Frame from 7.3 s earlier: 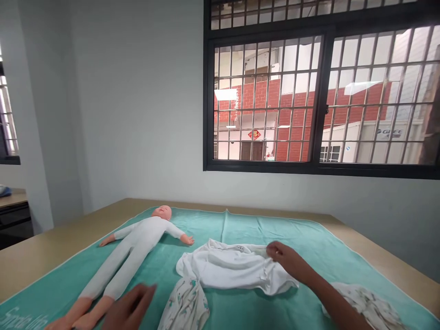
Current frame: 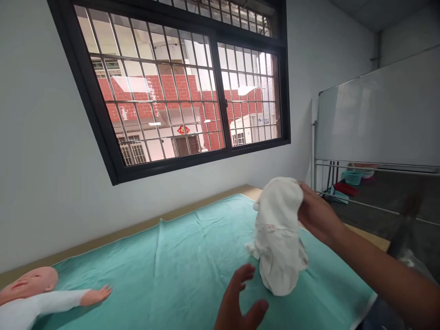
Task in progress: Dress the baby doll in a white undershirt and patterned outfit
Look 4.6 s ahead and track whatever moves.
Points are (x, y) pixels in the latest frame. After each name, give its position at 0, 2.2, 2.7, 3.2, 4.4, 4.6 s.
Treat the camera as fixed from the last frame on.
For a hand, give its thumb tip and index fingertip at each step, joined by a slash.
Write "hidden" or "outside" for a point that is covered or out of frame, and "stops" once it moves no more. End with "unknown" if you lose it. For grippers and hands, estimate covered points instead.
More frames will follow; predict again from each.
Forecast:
green-patterned baby shirt with white lining: (279, 237) (187, 253) (197, 252) (167, 303) (173, 276) (166, 302)
right hand: (292, 190)/(286, 185) (230, 211)/(231, 219) (207, 228)/(199, 222) (192, 254)/(191, 234) (212, 227)/(225, 232) (214, 231)/(220, 229)

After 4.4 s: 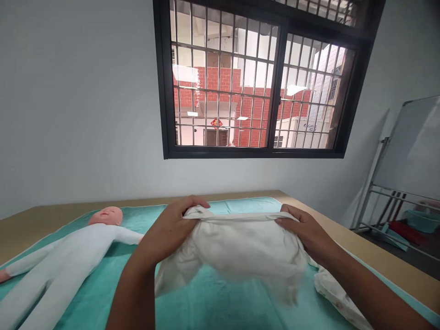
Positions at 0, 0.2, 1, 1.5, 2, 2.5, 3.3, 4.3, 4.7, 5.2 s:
green-patterned baby shirt with white lining: (241, 247) (233, 268) (225, 248) (217, 267) (205, 253) (207, 253) (207, 254) (207, 257) stops
left hand: (199, 216)/(206, 211) (198, 226)/(195, 234) (179, 220)/(174, 228) (180, 216)/(177, 221) (206, 233)/(206, 230) (221, 246)/(214, 235) (230, 247)/(227, 244) (242, 259)/(243, 259) (219, 254)/(216, 242) (199, 245)/(199, 235)
right hand: (276, 217)/(287, 226) (277, 222)/(278, 221) (266, 227)/(274, 235) (249, 222)/(242, 221) (239, 226)/(240, 228) (251, 221)/(246, 222) (250, 224)/(249, 225) (247, 226)/(246, 223) (229, 237)/(226, 228) (233, 234)/(228, 229)

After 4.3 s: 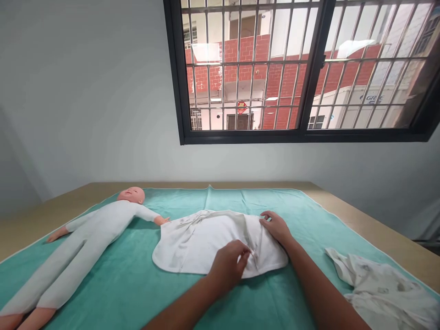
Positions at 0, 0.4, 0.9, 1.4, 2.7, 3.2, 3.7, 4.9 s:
baby doll with white cloth body: (104, 225) (104, 225) (104, 225) (104, 225) (107, 217) (186, 224) (227, 238) (226, 228)
green-patterned baby shirt with white lining: (220, 242) (219, 244) (219, 244) (222, 244) (241, 242) (241, 242) (241, 242) (201, 241)
left hand: (248, 256)/(250, 256) (225, 244)/(224, 231) (206, 232)/(207, 222) (210, 235)/(211, 227) unknown
right hand: (261, 219)/(260, 216) (238, 229)/(237, 219) (244, 226)/(239, 220) (220, 237)/(221, 223) (125, 201)/(134, 201) (210, 196)/(207, 195) (236, 212)/(235, 219) (187, 221)/(193, 218)

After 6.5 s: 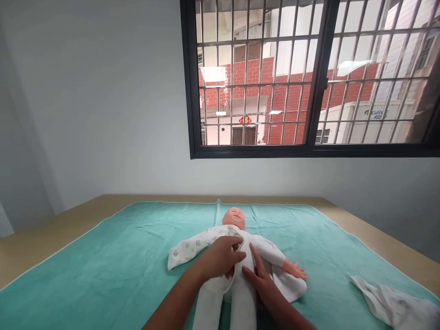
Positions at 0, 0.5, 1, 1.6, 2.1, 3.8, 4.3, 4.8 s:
baby doll with white cloth body: (235, 257) (233, 256) (233, 256) (234, 258) (225, 253) (211, 243) (211, 244) (215, 246)
green-patterned baby shirt with white lining: (213, 252) (213, 260) (214, 259) (211, 251) (245, 276) (249, 258) (248, 260) (252, 257)
left hand: (248, 256)/(249, 255) (211, 277)/(207, 268) (205, 301)/(203, 284) (219, 314)/(224, 306) (270, 267)/(276, 253) (250, 243)/(245, 240) (246, 239)/(245, 237) unknown
right hand: (244, 267)/(250, 244) (244, 264)/(250, 246) (244, 265)/(249, 246) (246, 264)/(251, 246) (245, 279)/(238, 258) (309, 238)/(303, 246) (306, 241)/(298, 245) (300, 241)/(291, 242)

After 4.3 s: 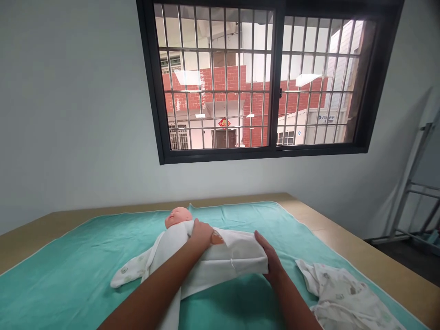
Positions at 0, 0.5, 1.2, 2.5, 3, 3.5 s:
baby doll with white cloth body: (173, 251) (176, 253) (180, 255) hidden (182, 256) (176, 258)
green-patterned baby shirt with white lining: (220, 259) (223, 256) (211, 257) (211, 257) (212, 254) (198, 254)
right hand: (256, 234)/(251, 239) (249, 236)/(243, 238) (247, 234)/(246, 246) (236, 224)/(236, 220) (236, 261)/(243, 264) (179, 252)/(176, 252)

